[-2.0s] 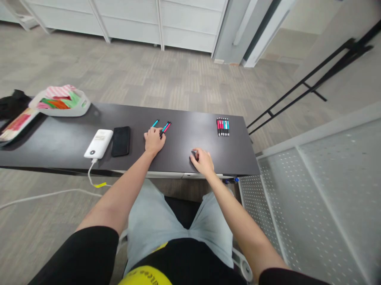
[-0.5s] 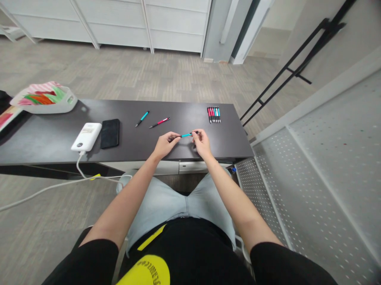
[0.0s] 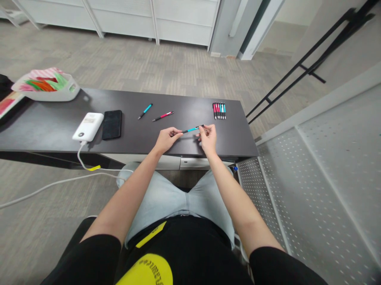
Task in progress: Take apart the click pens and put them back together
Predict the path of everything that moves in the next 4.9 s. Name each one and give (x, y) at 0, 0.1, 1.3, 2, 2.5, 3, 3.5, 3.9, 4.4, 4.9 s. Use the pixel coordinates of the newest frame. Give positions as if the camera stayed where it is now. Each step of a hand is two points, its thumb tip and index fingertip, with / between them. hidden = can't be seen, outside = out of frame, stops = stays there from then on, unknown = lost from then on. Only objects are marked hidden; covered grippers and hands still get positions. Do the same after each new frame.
left hand: (185, 133)/(181, 134) (184, 132)/(180, 133) (181, 121)/(184, 126) (182, 131)/(178, 138) (181, 130)/(176, 138) (174, 128)/(174, 128) (170, 128)/(172, 128) (172, 130)/(176, 129) (186, 131)/(186, 127) (190, 125)/(191, 129)
right hand: (198, 126)/(205, 128) (198, 126)/(204, 128) (189, 132)/(191, 138) (189, 134)/(189, 138) (189, 135)/(188, 137) (191, 133)/(191, 134) (190, 134)/(190, 135) stops

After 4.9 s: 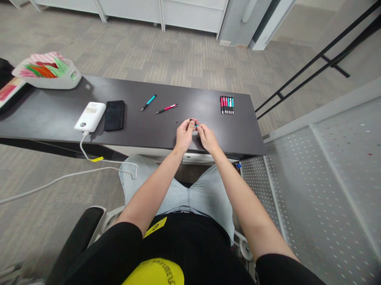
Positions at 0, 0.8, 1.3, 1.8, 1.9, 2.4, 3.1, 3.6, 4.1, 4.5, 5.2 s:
teal click pen barrel: (196, 125) (195, 132) (190, 132) (191, 132) (193, 132) (195, 131) (202, 128) stops
black pen grip section: (192, 121) hidden hidden hidden hidden (189, 134) (186, 133) (187, 133) (189, 123) (181, 123) (181, 123)
left hand: (195, 119)/(196, 123) (191, 129)/(184, 134) (189, 127)/(181, 137) (185, 128)/(180, 135) (185, 128)/(180, 135) (183, 125)/(179, 134) (182, 133)/(182, 131) (182, 133)/(187, 131) (182, 129)/(189, 126) (184, 129)/(190, 127) (179, 128)/(184, 124)
right hand: (195, 127)/(194, 132) (189, 133)/(189, 135) (189, 132)/(188, 136) (190, 132)/(187, 134) (190, 132)/(187, 133) (190, 131)/(187, 131) (198, 127)/(194, 129) stops

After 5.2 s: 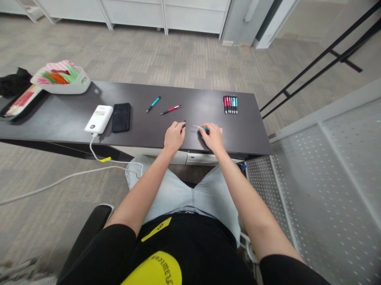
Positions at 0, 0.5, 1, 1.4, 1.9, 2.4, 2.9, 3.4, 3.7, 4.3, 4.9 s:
white ink refill: (196, 126) (195, 130) (197, 125) (198, 125) (199, 124) (198, 124) (198, 124) (193, 128) (191, 132) (186, 123) (189, 124)
left hand: (183, 128)/(188, 124) (189, 130)/(194, 132) (183, 127)/(188, 127) (185, 124)/(190, 122) (190, 125)/(190, 124) (189, 126)/(189, 123) (187, 125)/(188, 123) (189, 132)/(190, 127) (188, 133)/(192, 134) (175, 124)/(179, 124) (187, 134)/(191, 136)
right hand: (200, 128)/(197, 131) (196, 131)/(193, 132) (200, 127)/(197, 129) (200, 126)/(198, 129) (201, 126)/(199, 129) (201, 126)/(198, 129) (201, 126)/(199, 129) (197, 129)/(194, 132) (193, 132)/(190, 135) (199, 127)/(197, 131) (199, 127)/(199, 131)

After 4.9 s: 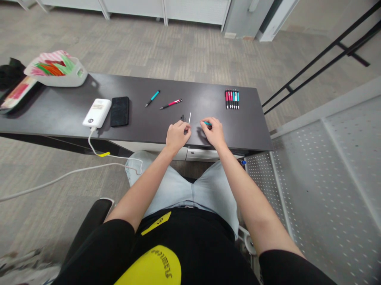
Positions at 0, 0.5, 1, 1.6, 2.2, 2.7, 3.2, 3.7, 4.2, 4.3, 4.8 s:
teal click pen barrel: (207, 123) (206, 123) (204, 119) (202, 111) (198, 110) (204, 116) (208, 113) (196, 119) stops
left hand: (187, 130)/(191, 131) (188, 129)/(191, 130) (173, 115)/(172, 120) (173, 115)/(172, 121) (174, 116)/(172, 121) (174, 116)/(172, 122) (174, 116)/(173, 122) (177, 119)/(177, 119) (177, 118)/(179, 117) (179, 119)/(182, 117) (178, 117)/(181, 119)
right hand: (200, 122)/(199, 126) (198, 122)/(199, 125) (203, 120)/(202, 121) (194, 114)/(200, 111) (193, 105)/(204, 98) (204, 106)/(208, 107) (203, 103)/(203, 110) (193, 116)/(195, 112) (199, 118)/(199, 116) (200, 120)/(201, 118) (198, 121)/(197, 119)

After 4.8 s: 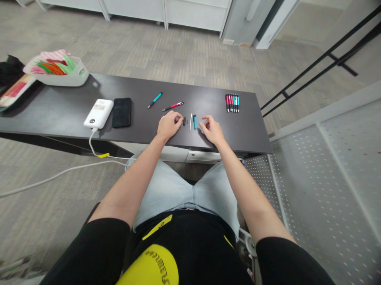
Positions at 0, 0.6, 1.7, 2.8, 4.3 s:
teal click pen barrel: (195, 122) (197, 122) (206, 120) (201, 125) (206, 120)
white ink refill: (191, 122) (191, 122) (187, 123) (193, 122) (206, 112)
left hand: (180, 119)/(182, 121) (182, 121)/(185, 121) (176, 127)/(178, 130) (188, 122)/(193, 121) (189, 123)/(186, 122)

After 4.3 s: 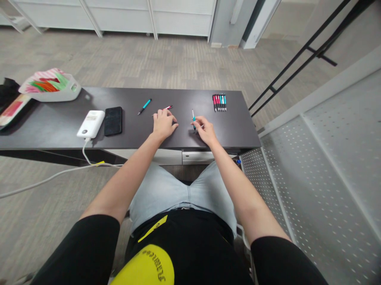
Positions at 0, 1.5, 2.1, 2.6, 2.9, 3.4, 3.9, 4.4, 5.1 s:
black pen grip section: (174, 124) (174, 124) (174, 124) (174, 124) (174, 124) (174, 124) (174, 124) (174, 124) (178, 111)
left hand: (179, 125)/(177, 125) (185, 108)/(181, 108) (185, 111)/(182, 110) (183, 110)/(180, 108) (182, 109)/(180, 108) (187, 116)/(185, 114) (175, 120)/(174, 113) (178, 130)/(176, 122) (177, 112)/(174, 112)

